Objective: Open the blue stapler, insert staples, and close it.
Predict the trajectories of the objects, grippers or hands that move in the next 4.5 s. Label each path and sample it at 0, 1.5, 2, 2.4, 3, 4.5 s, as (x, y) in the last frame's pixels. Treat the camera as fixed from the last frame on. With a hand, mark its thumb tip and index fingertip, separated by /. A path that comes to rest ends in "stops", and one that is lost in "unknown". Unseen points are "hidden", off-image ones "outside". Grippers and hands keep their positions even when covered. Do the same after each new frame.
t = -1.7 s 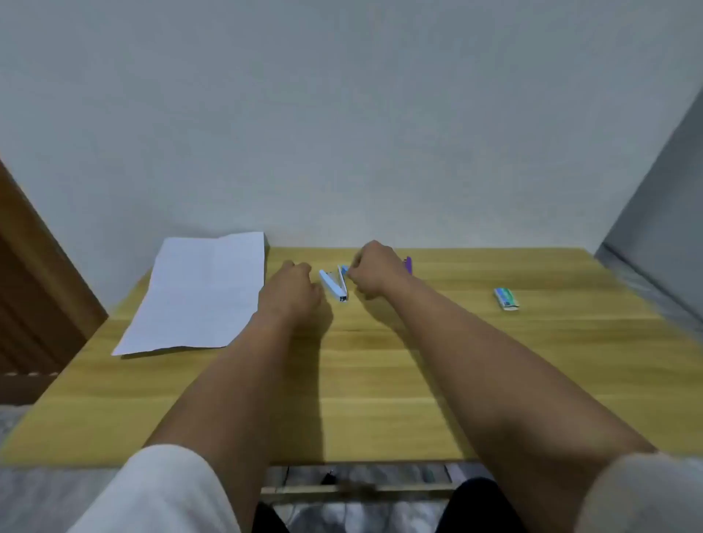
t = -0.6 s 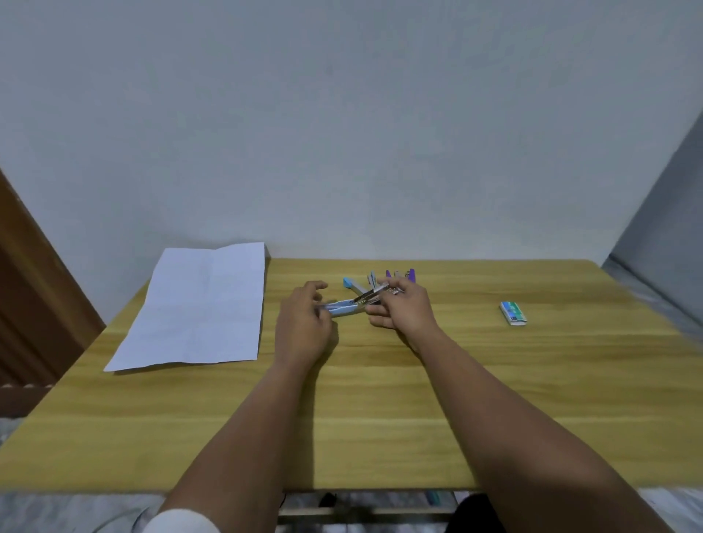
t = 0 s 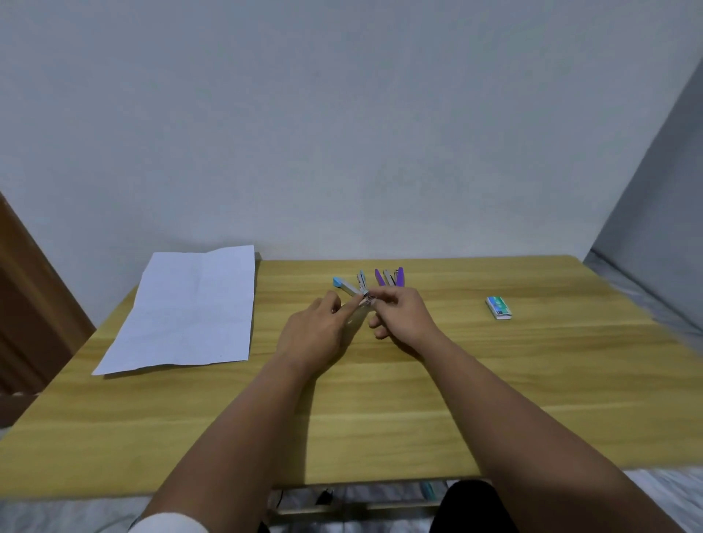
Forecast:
light blue stapler: (360, 303) (342, 327) (343, 326) (347, 327) (329, 307) (321, 314)
left hand: (346, 323)/(359, 291) (336, 326)/(336, 322) (339, 328)/(333, 325) (359, 314)/(359, 326) (312, 308)/(315, 310) (490, 315)/(485, 311)
right hand: (376, 303)/(366, 294) (363, 326)/(346, 320) (368, 324)/(348, 314) (389, 290)/(357, 293) (410, 305)/(403, 321) (506, 325)/(513, 310)

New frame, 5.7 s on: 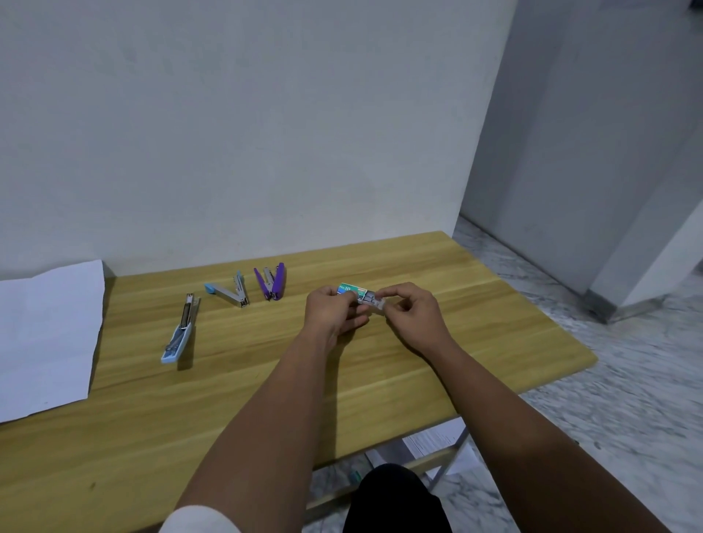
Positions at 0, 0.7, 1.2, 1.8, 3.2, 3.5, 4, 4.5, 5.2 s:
small strip of staples: hidden hidden hidden hidden hidden hidden hidden (377, 308) (315, 321)
left hand: (354, 294)/(352, 294) (360, 299)/(358, 297) (358, 297)/(356, 297) (361, 300)/(359, 298) (360, 297)/(354, 290) (361, 297)/(360, 293) (357, 296)/(359, 294) (361, 303)/(363, 294) (324, 271)/(324, 268)
right hand: (385, 306)/(377, 299) (380, 302)/(380, 301) (383, 303)/(383, 303) (378, 304)/(376, 299) (381, 314)/(382, 296) (369, 309)/(368, 293) (379, 305)/(373, 299) (381, 308)/(381, 308) (407, 314)/(407, 317)

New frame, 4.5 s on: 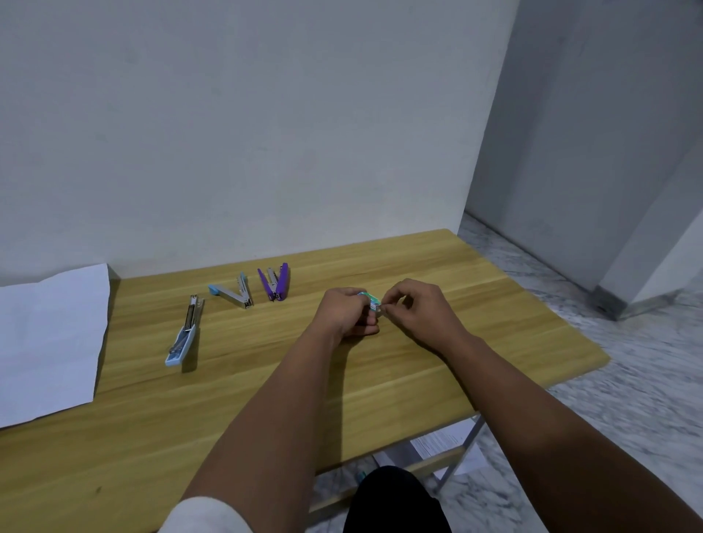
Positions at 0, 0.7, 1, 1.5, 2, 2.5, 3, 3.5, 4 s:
light blue stapler: (186, 333) (186, 333) (180, 330) (169, 326) (145, 357) (129, 375) (119, 379) (134, 374) (123, 371)
small strip of staples: (381, 308) (319, 322) (290, 328) (238, 340) (215, 356) (179, 348) (179, 355) hidden hidden
left hand: (365, 303)/(367, 294) (327, 272)/(327, 268) (221, 291)/(202, 275) (179, 326)/(191, 311) (159, 359)/(169, 339) (162, 373)/(157, 365) (161, 372)/(161, 362) (163, 370)/(164, 361) (130, 366)/(116, 313)
right hand: (385, 308)/(385, 308) (412, 314)/(411, 317) (368, 307)/(371, 304) (243, 343)/(241, 337) (224, 366)/(216, 362) (180, 349)/(176, 347) (183, 356)/(176, 355) (183, 358)/(180, 354) (206, 348)/(192, 346)

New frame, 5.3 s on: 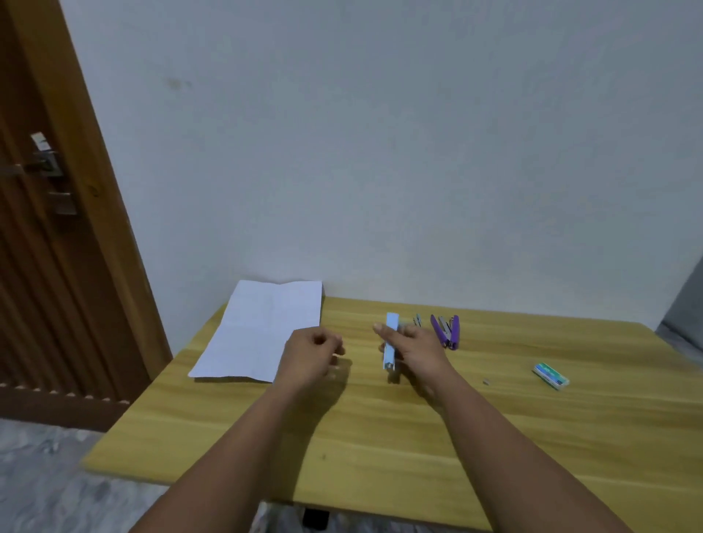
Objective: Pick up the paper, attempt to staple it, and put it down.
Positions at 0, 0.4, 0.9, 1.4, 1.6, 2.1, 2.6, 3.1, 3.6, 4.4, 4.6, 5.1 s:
light blue stapler: (391, 341) (348, 329) (338, 302) (334, 308) (337, 316) (342, 313) (359, 275) (360, 337) (346, 352) (326, 350) (328, 346) (331, 347)
white printed sheet of paper: (265, 329) (271, 330) (282, 326) (280, 337) (277, 353) (284, 352) (286, 305) (282, 309) (257, 308) (277, 304) (282, 305) (288, 307)
left hand: (336, 335)/(342, 347) (253, 347)/(247, 339) (263, 352)/(261, 341) (245, 337)/(244, 327) (192, 314)/(192, 305) (240, 355)/(248, 346) (264, 317)/(272, 315) (280, 333)/(278, 321) (266, 331)/(250, 317) (291, 332)/(282, 320) (293, 332)/(285, 319) (297, 335)/(288, 321)
right hand: (373, 328)/(386, 348) (343, 340)/(356, 339) (332, 273)/(326, 292) (331, 332)/(321, 326) (327, 328)/(324, 333) (319, 335)/(332, 320) (336, 288)/(350, 280) (358, 306)/(344, 331) (339, 319)/(329, 344) (314, 323)/(310, 337) (316, 319)/(314, 334) (318, 322)/(318, 332)

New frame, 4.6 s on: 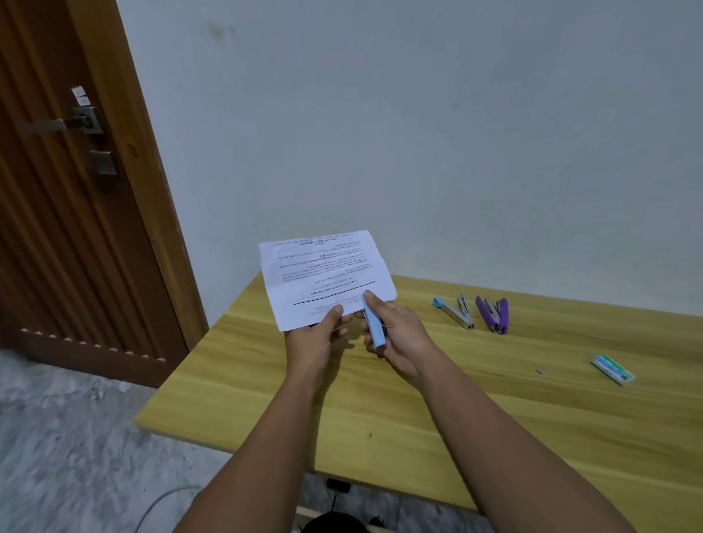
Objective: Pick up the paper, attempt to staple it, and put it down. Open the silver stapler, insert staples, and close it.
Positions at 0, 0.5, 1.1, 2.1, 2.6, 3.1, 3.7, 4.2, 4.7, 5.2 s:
light blue stapler: (375, 324) (377, 325) (402, 304) (409, 309) stops
silver stapler with blue tip: (456, 312) (456, 312) (456, 312) (448, 307) (476, 360) (485, 366) (483, 367) (491, 367) (484, 367) (477, 373)
white printed sheet of paper: (326, 278) (332, 280) (309, 291) stops
left hand: (339, 307)/(331, 293) (342, 310)/(334, 295) (297, 289)/(276, 318) (363, 311)/(356, 304) (479, 356)/(465, 359) (472, 381)/(471, 364) (488, 385)/(495, 356) (474, 386)/(505, 346) (492, 376)/(477, 363) (476, 390)/(465, 382)
right hand: (363, 295)/(358, 310) (363, 298)/(362, 308) (394, 308)/(411, 313) (464, 320)/(464, 328) (493, 364)/(502, 341) (503, 351)/(502, 346) (500, 348)/(487, 358) (500, 352)/(490, 362) (500, 353)/(485, 363) (504, 353)/(493, 360)

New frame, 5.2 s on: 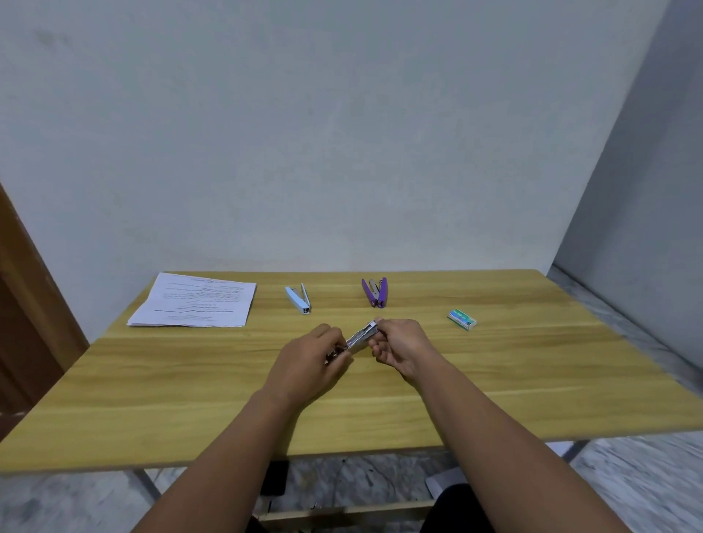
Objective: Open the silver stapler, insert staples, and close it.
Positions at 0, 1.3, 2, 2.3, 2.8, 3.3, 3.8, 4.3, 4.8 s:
silver stapler with blue tip: (354, 342) (341, 350) (355, 330) (347, 331) (348, 317) (349, 299) (348, 326) stops
left hand: (350, 356)/(342, 351) (343, 357)/(340, 347) (361, 320)/(361, 333) (359, 311)/(363, 324) (336, 323)/(333, 326) (346, 323)/(347, 306) (446, 307)/(439, 293) (461, 311)/(451, 310) (451, 307)/(452, 309)
right hand: (376, 321)/(368, 329) (367, 343)/(354, 343) (392, 310)/(363, 308) (396, 312)/(369, 305) (400, 301)/(384, 311) (456, 312)/(456, 303) (466, 327)/(467, 318) (471, 319)/(473, 310) (481, 318)/(476, 312)

